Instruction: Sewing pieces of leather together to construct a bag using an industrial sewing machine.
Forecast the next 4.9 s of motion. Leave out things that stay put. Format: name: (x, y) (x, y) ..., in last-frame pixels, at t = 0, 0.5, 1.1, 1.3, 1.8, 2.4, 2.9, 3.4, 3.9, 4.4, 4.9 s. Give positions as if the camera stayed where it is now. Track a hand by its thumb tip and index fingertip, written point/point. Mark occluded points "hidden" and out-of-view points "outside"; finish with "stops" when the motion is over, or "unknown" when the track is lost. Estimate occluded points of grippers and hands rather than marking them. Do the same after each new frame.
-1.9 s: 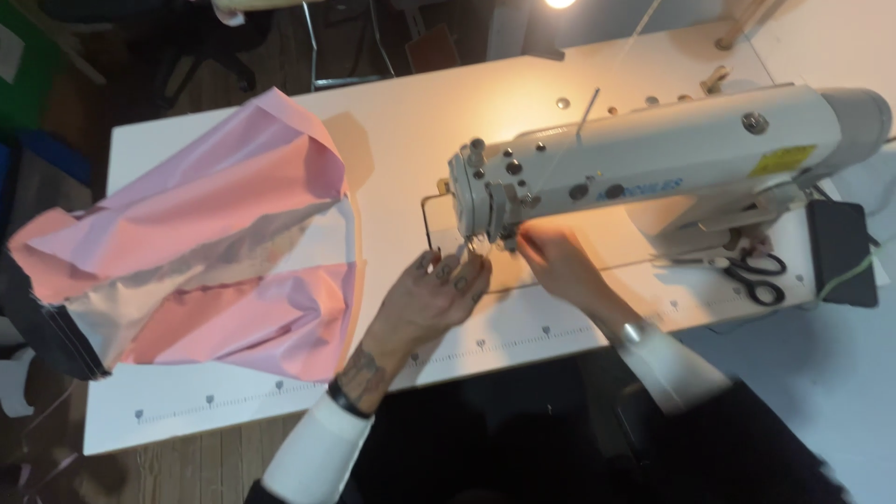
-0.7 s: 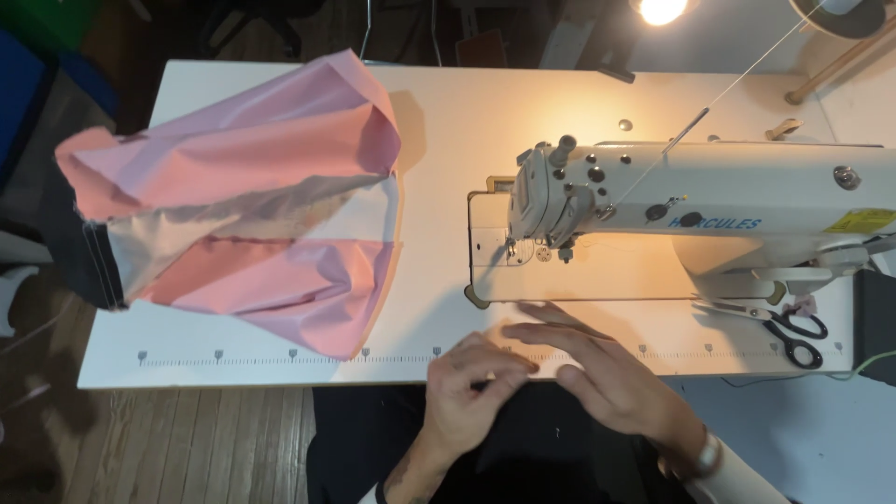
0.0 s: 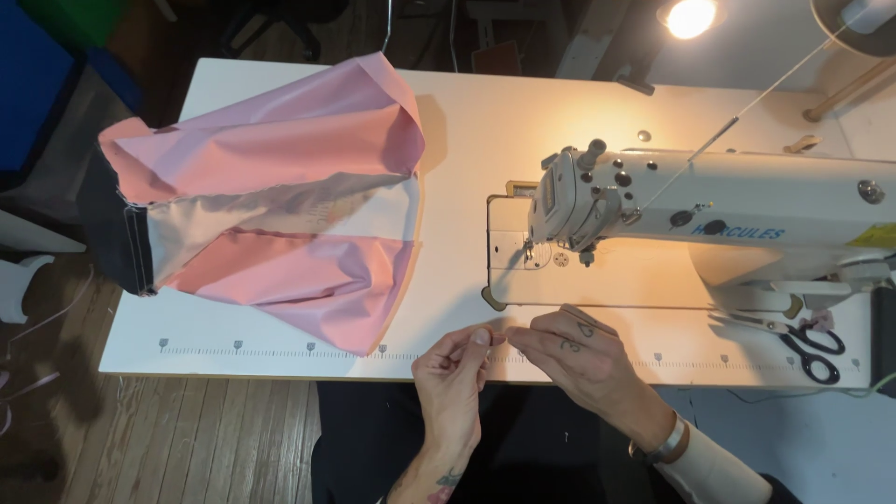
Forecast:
white sewing thread: (501, 335) (492, 305) (523, 303) (518, 303) (522, 279) (520, 227) stops
left hand: (480, 332)/(490, 329) (439, 273)/(445, 269) (519, 315)/(523, 317) (513, 317)/(510, 316) (506, 276)/(501, 281) (501, 207)/(500, 213) (499, 207)/(498, 215) (498, 208)/(497, 217) (499, 214)/(501, 217) (507, 233)/(510, 224) (517, 234)/(516, 227)
right hand: (520, 352)/(515, 330) (541, 346)/(538, 323) (524, 319)/(522, 286) (528, 319)/(518, 290) (537, 292)/(535, 278) (537, 241)/(536, 237) (538, 247)/(532, 236) (536, 244)/(533, 236) (535, 241)/(534, 233) (533, 243)/(533, 234) (529, 239)/(528, 228)

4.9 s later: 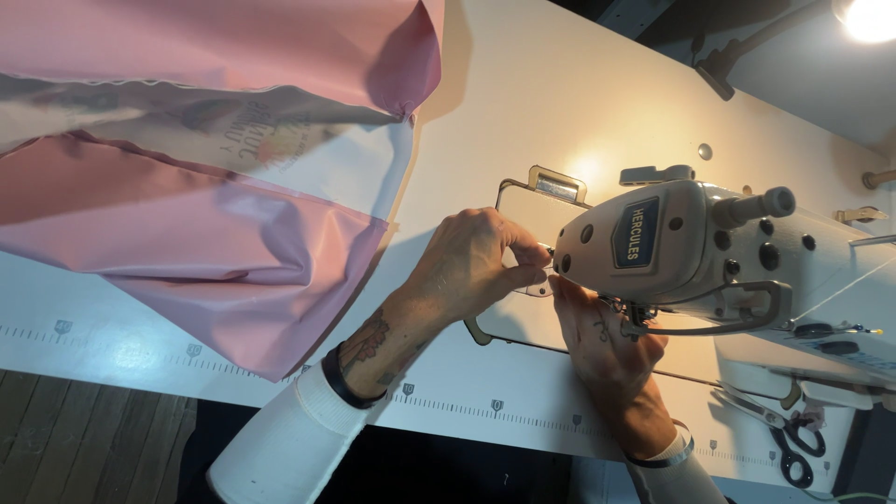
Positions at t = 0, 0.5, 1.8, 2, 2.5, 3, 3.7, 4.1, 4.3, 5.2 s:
white sewing thread: (550, 269) (548, 268) hidden hidden hidden hidden (504, 501) (478, 455) (427, 387) (500, 480)
left hand: (547, 273)/(543, 259) (550, 265)/(541, 262) (430, 416)/(436, 392) unknown
right hand: (559, 281)/(567, 270) (553, 282)/(559, 271) outside outside outside outside outside (547, 466)/(549, 426) (555, 474)/(553, 444) outside/(564, 469)

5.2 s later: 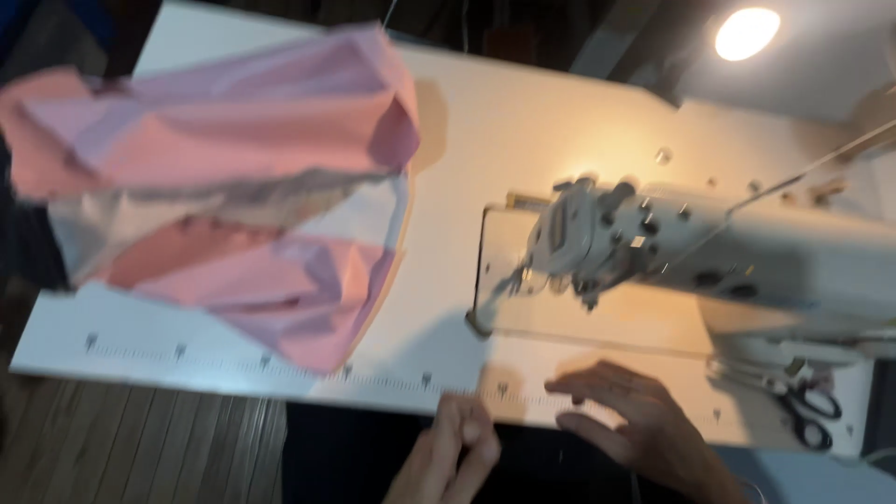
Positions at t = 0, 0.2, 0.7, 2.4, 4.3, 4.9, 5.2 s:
white sewing thread: (486, 391) (501, 405) (514, 417) hidden hidden hidden hidden
left hand: (486, 441)/(456, 387) (487, 404)/(479, 385) (510, 421)/(496, 393) unknown
right hand: (563, 428)/(551, 392) (549, 429)/(543, 391) (536, 437)/(530, 412) (868, 344)/(870, 333) outside (334, 491)/(301, 481) outside

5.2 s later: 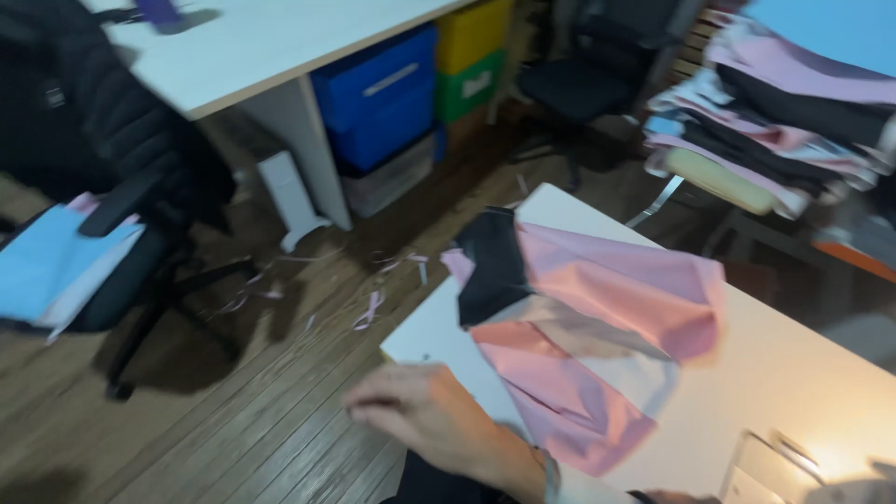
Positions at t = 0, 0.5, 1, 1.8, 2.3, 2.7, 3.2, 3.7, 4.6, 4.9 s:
white sewing thread: hidden hidden outside outside outside outside outside (792, 479) (793, 454) hidden
left hand: (632, 484)/(634, 491) outside outside outside outside outside outside (778, 473)/(771, 466) (772, 468)/(769, 468) (786, 487)/(814, 480)
right hand: (347, 427)/(336, 411) (431, 350)/(434, 336) (521, 403)/(526, 390) outside outside outside outside outside outside/(787, 496) outside

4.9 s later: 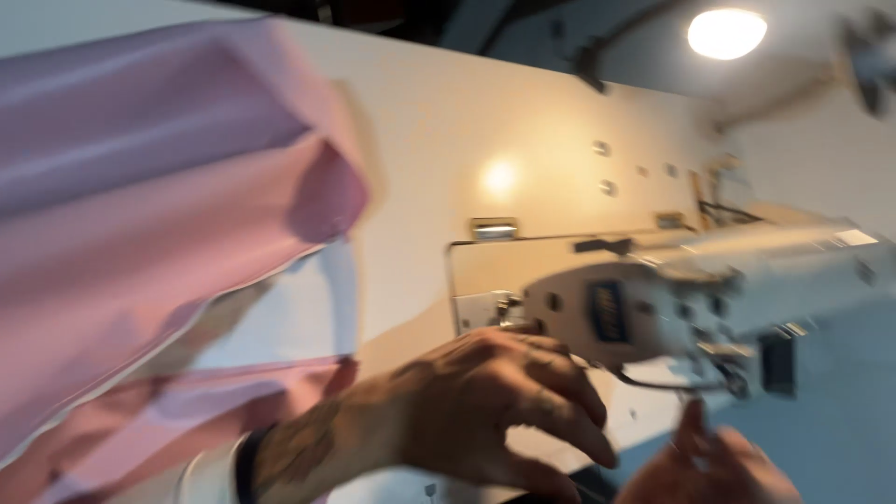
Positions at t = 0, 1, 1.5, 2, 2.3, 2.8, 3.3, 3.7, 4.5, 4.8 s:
white sewing thread: hidden hidden hidden hidden (500, 503) (484, 427) (488, 327) (470, 317) (477, 306) (479, 308)

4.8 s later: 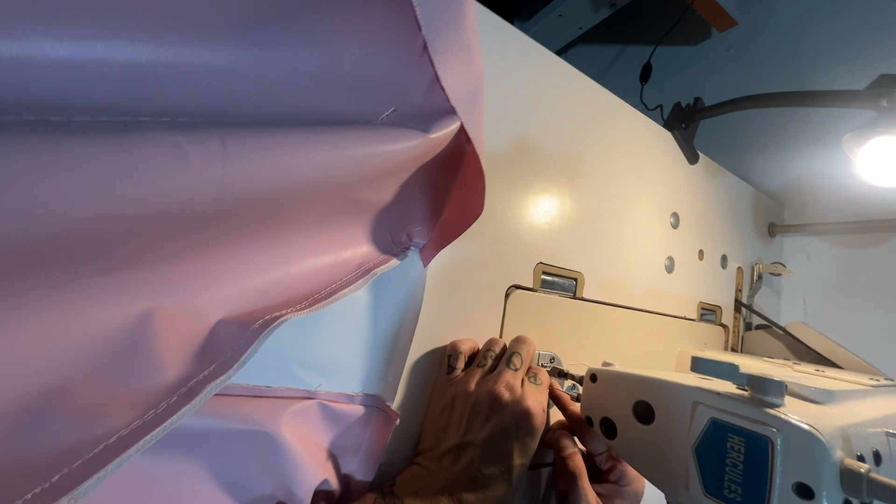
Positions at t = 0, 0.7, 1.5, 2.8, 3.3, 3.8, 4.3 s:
left hand: (542, 384)/(530, 389) (542, 390)/(527, 392) (551, 395)/(533, 395) (531, 399)/(523, 388) (534, 399)/(526, 388) (541, 401)/(530, 393) (544, 405)/(538, 398)

